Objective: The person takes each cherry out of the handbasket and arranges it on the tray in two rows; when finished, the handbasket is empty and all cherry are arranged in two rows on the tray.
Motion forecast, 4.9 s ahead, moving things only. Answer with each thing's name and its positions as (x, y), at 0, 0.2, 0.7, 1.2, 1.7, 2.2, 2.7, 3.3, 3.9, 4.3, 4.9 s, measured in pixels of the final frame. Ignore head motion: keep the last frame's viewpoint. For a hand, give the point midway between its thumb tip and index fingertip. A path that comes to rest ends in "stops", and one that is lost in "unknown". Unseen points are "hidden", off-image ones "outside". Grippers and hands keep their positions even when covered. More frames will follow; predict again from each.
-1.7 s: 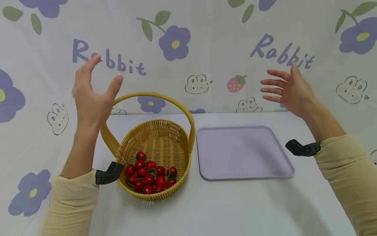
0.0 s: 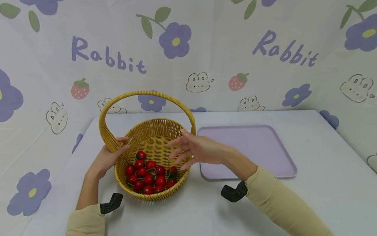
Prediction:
dark red cherry: (160, 170) (160, 170) (160, 170) (160, 170) (160, 170) (160, 166) (159, 161) (155, 149) (161, 145) (172, 147) (206, 131)
right hand: (178, 138) (170, 139) (161, 140) (160, 147) (161, 158) (161, 163) (159, 156) (156, 141) (164, 142) (174, 145) (206, 129)

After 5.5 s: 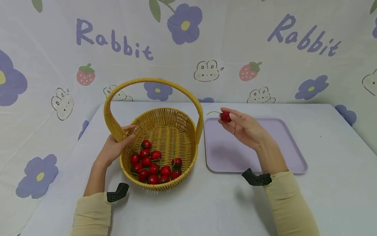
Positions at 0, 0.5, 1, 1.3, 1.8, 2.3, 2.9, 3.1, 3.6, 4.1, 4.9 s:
dark red cherry: (226, 117) (228, 117) (221, 128) (219, 132) stops
right hand: (225, 113) (228, 115) (221, 124) (219, 128) (217, 127) (217, 128) (222, 122) (223, 119) (214, 126) (194, 142) (172, 141)

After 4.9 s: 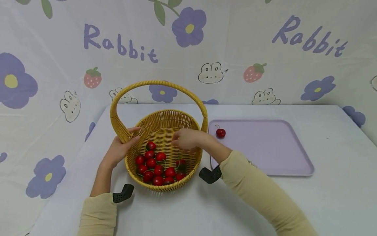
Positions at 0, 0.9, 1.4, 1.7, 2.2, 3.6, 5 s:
red cherry with dark patch: (181, 164) (174, 162) (175, 161) (174, 158) (171, 162) (183, 152) (229, 126)
right hand: (177, 142) (173, 146) (172, 150) (172, 147) (171, 150) (185, 149) (228, 126)

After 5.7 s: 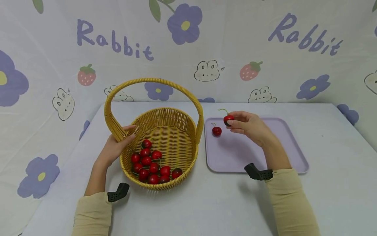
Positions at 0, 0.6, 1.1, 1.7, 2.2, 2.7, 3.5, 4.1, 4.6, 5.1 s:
red cherry with dark patch: (229, 121) (229, 127) (228, 131) stops
right hand: (227, 119) (228, 124) (227, 127) (227, 127) (227, 127) (226, 128) (227, 127) (237, 116) (241, 104) (238, 102)

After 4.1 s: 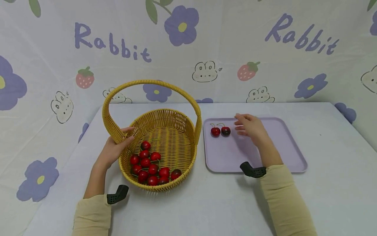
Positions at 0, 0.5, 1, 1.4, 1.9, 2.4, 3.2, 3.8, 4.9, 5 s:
bright red cherry: (176, 174) (176, 174) (176, 174) (176, 174) (176, 174) (176, 174) (176, 174) (176, 174) (172, 167) (171, 167)
right hand: (235, 116) (238, 104) (235, 102) (222, 109) (205, 122) (184, 137) (168, 159) (167, 164) (166, 157) (167, 158)

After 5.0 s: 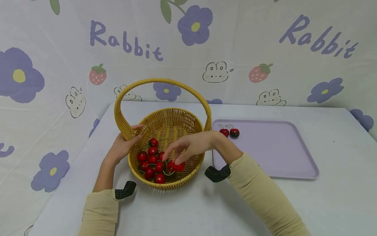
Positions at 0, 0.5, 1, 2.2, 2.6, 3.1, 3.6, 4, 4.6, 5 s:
bright red cherry: (179, 166) (174, 157) (183, 157) (222, 135) (228, 125) (236, 120) (241, 122) (244, 128) (243, 132) (243, 132)
right hand: (175, 157) (176, 155) (185, 154) (220, 133) (227, 123) (234, 118) (239, 120) (241, 126) stops

